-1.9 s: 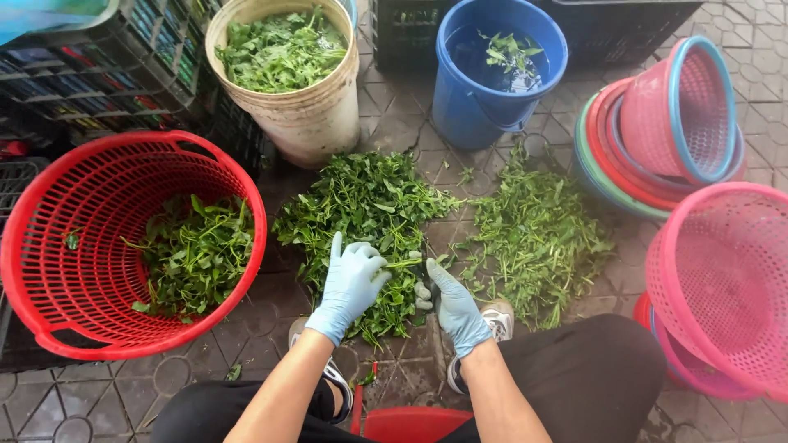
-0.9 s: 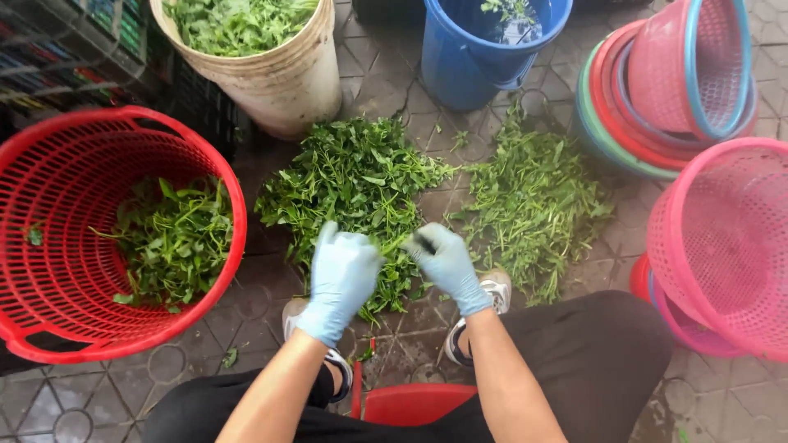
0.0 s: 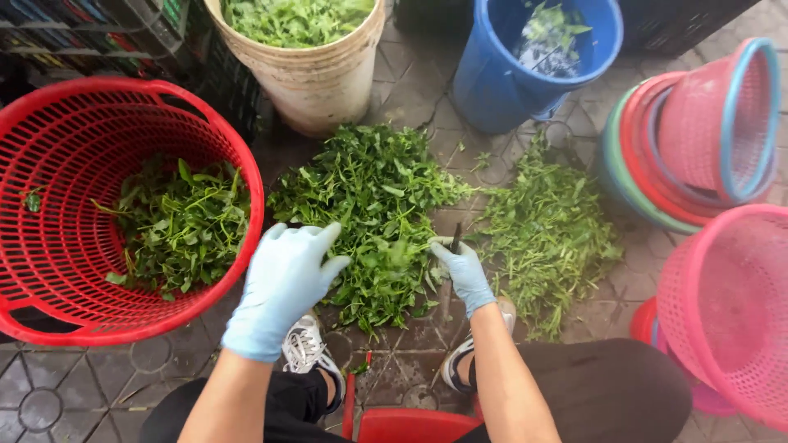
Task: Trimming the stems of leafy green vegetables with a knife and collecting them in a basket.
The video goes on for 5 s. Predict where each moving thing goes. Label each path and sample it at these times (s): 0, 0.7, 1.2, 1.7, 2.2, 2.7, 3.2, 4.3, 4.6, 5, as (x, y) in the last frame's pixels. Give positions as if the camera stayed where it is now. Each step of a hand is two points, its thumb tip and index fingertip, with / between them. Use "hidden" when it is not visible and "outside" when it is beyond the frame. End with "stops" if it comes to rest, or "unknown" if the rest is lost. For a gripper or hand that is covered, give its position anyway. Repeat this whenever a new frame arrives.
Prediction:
dark-handled knife: (451, 268) (447, 315) (441, 346) (448, 285) (447, 308) (460, 302) hidden (436, 304) (434, 307) (431, 313)
leafy green sprig: (404, 251) (416, 249) (211, 226) hidden hidden hidden hidden hidden hidden hidden
leafy green sprig: hidden hidden hidden (416, 247) (415, 244) (246, 211) hidden hidden hidden hidden
leafy green sprig: hidden hidden hidden hidden hidden hidden hidden (374, 266) (218, 214) hidden
left hand: (347, 257)/(341, 229) (418, 262)/(418, 262) (228, 238)/(195, 245) (403, 268)/(405, 252) (410, 260)/(410, 261) (263, 239)/(241, 223) (322, 276)/(308, 234) (360, 284)/(354, 284) (253, 249)/(218, 224) (332, 270)/(328, 241)
right hand: (431, 242)/(434, 239) (442, 250)/(439, 237) (437, 293)/(437, 288) (438, 250)/(428, 245) (448, 258)/(439, 244) (491, 253)/(483, 258) (441, 230)/(439, 220) (456, 239)/(447, 244) (405, 291)/(412, 288) (397, 282)/(401, 276)

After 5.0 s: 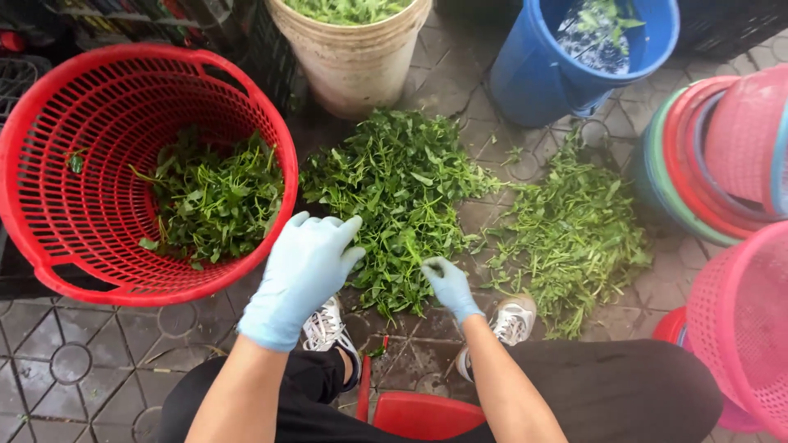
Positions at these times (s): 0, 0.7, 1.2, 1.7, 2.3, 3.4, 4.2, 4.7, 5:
dark-handled knife: (457, 305) (452, 313) (449, 280) (447, 253) (460, 311) (430, 298) (466, 312) (447, 307) (451, 316)
leafy green sprig: (412, 252) (437, 248) hidden hidden hidden hidden hidden hidden hidden
leafy green sprig: hidden hidden hidden (401, 240) (451, 245) hidden hidden hidden hidden
leafy green sprig: hidden hidden hidden hidden hidden (396, 249) (446, 240) (433, 265) (259, 182)
left hand: (363, 253)/(361, 225) (426, 255)/(423, 257) (304, 223)/(276, 187) (372, 235)/(372, 233) (442, 253)/(442, 256) (381, 240)/(374, 242) (434, 243)/(429, 240) (416, 270)/(417, 272) (291, 214)/(265, 190)
right hand: (419, 272)/(423, 266) (455, 257)/(448, 254) (389, 278)/(399, 278) (429, 248)/(427, 253) (463, 250)/(459, 256) (428, 237)/(411, 233) (501, 250)/(463, 235) (460, 233)/(457, 238) (452, 267)/(458, 264)

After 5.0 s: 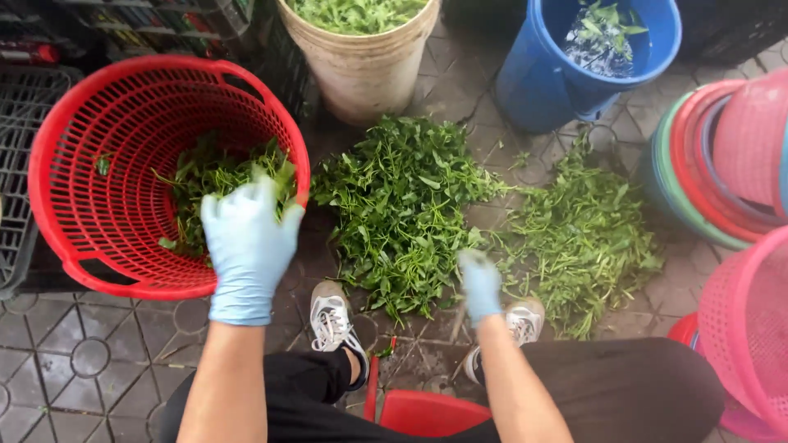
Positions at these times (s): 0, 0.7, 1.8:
dark-handled knife: (459, 315) (474, 277) hidden
left hand: (304, 210)/(279, 187) (434, 250)/(436, 246) (369, 235)/(359, 235)
right hand: (460, 267)/(466, 264) (471, 241)/(458, 247) (424, 268)/(424, 271)

